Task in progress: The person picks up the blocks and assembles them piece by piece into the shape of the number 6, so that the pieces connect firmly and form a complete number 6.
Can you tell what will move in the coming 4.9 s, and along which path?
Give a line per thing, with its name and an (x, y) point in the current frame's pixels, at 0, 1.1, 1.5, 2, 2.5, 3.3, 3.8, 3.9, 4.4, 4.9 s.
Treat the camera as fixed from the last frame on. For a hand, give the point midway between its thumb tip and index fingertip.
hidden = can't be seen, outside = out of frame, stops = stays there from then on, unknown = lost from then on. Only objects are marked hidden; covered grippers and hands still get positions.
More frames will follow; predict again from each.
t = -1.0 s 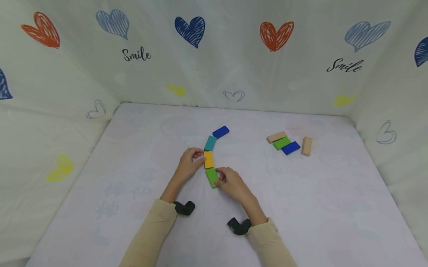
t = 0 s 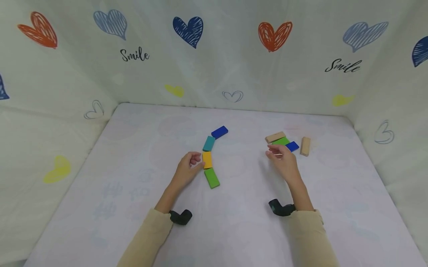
plain wooden block: (306, 146) (305, 145) (305, 145) (305, 145) (306, 145) (304, 150) (300, 156) (300, 157) (285, 160) (261, 168)
left hand: (200, 160) (204, 176) stops
right hand: (267, 150) (309, 149) (306, 150) (306, 151) (306, 152) (306, 157) (302, 164) (301, 165) (289, 167) (266, 175)

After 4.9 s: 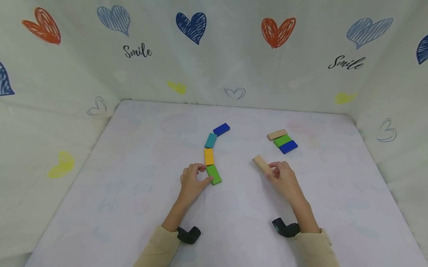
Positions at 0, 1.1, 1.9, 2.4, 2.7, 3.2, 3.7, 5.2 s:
plain wooden block: (263, 165) (235, 186) stops
right hand: (268, 172) (240, 190) (236, 191) unknown

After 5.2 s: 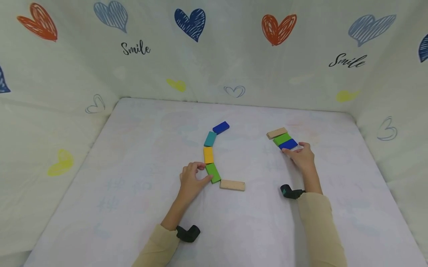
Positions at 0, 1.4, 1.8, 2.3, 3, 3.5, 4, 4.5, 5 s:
dark blue block: (288, 145) (290, 147) (288, 151) (282, 159) (268, 171) (258, 174) (253, 177) stops
right hand: (294, 146) (294, 148) (292, 153) (285, 161) (270, 173) (261, 177) (255, 180) stops

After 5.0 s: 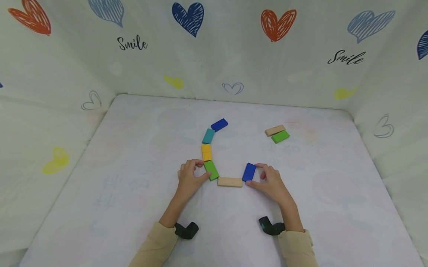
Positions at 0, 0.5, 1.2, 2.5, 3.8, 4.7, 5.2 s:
right hand: (251, 175) (250, 175) (251, 174) (250, 174) (273, 151) (282, 137) (281, 136)

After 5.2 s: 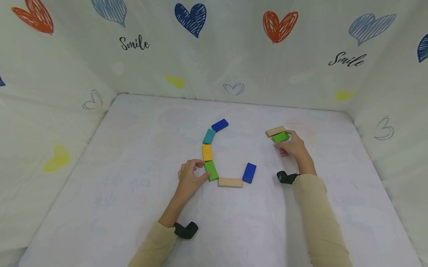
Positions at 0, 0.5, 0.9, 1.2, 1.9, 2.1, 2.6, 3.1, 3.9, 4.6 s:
green block: (280, 137) (280, 138) (279, 139) (277, 140) (262, 148) (256, 150) (248, 151) (246, 152) (243, 153) (244, 156)
right hand: (281, 137) (281, 138) (280, 139) (279, 140) (263, 147) (257, 150) (248, 153) (249, 153) (249, 154) (251, 157)

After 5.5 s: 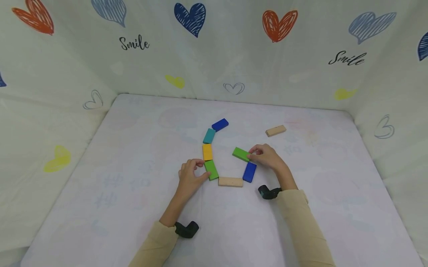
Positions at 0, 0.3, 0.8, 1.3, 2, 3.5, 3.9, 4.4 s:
right hand: (248, 156) (248, 156) (248, 156) (248, 155) (262, 145) (276, 132) stops

